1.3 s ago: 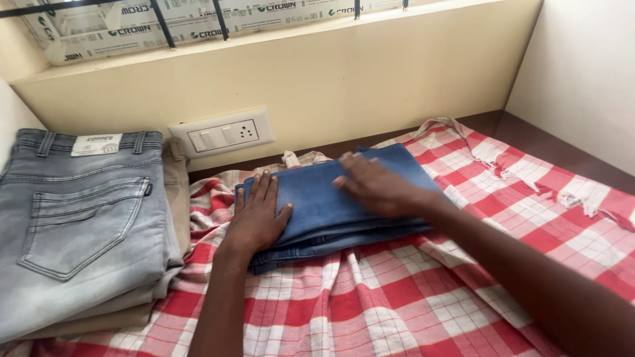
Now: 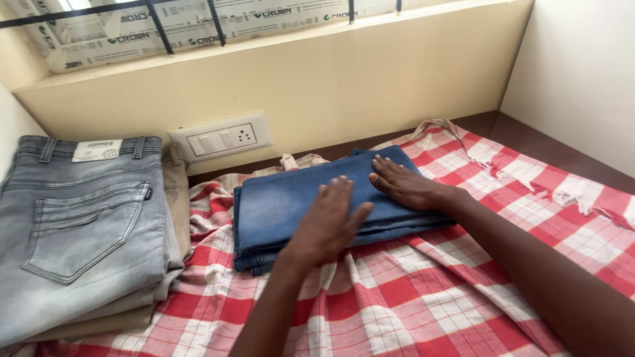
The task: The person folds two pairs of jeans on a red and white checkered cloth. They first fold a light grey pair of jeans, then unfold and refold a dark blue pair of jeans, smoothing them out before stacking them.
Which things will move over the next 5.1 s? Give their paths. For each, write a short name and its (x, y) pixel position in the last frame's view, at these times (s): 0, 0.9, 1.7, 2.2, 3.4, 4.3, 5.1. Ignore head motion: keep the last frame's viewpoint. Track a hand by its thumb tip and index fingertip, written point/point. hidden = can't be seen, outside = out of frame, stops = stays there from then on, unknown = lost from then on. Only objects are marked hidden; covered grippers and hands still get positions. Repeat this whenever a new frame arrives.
dark blue jeans: (335, 208) (335, 208) (342, 204) (337, 200) (327, 203) (330, 203) (386, 118)
left hand: (369, 206)/(348, 180) (297, 205)/(286, 182) (273, 200)/(221, 195) (272, 200)/(226, 202) (301, 214)/(295, 197) (259, 203)/(216, 193) (367, 55)/outside

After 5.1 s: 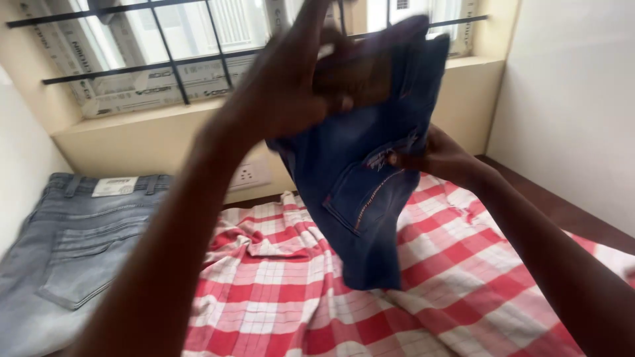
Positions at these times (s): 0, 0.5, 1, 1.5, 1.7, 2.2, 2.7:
dark blue jeans: (362, 154) (548, 129) (406, 188) stops
light grey faded jeans: (84, 258) (84, 258) (84, 258) (84, 258) (84, 258) (70, 278) (151, 309)
left hand: (344, 101)/(346, 19) outside (410, 202)/(409, 155) (240, 269)/(226, 232) (152, 300)/(126, 250) (91, 276)/(72, 260) (172, 343)/(179, 313)
right hand: (394, 160)/(388, 127) (609, 50)/(587, 58) (496, 190)/(498, 164) (464, 238)/(446, 219) (437, 226)/(428, 203) (223, 205)/(224, 211) (164, 224)/(159, 232)

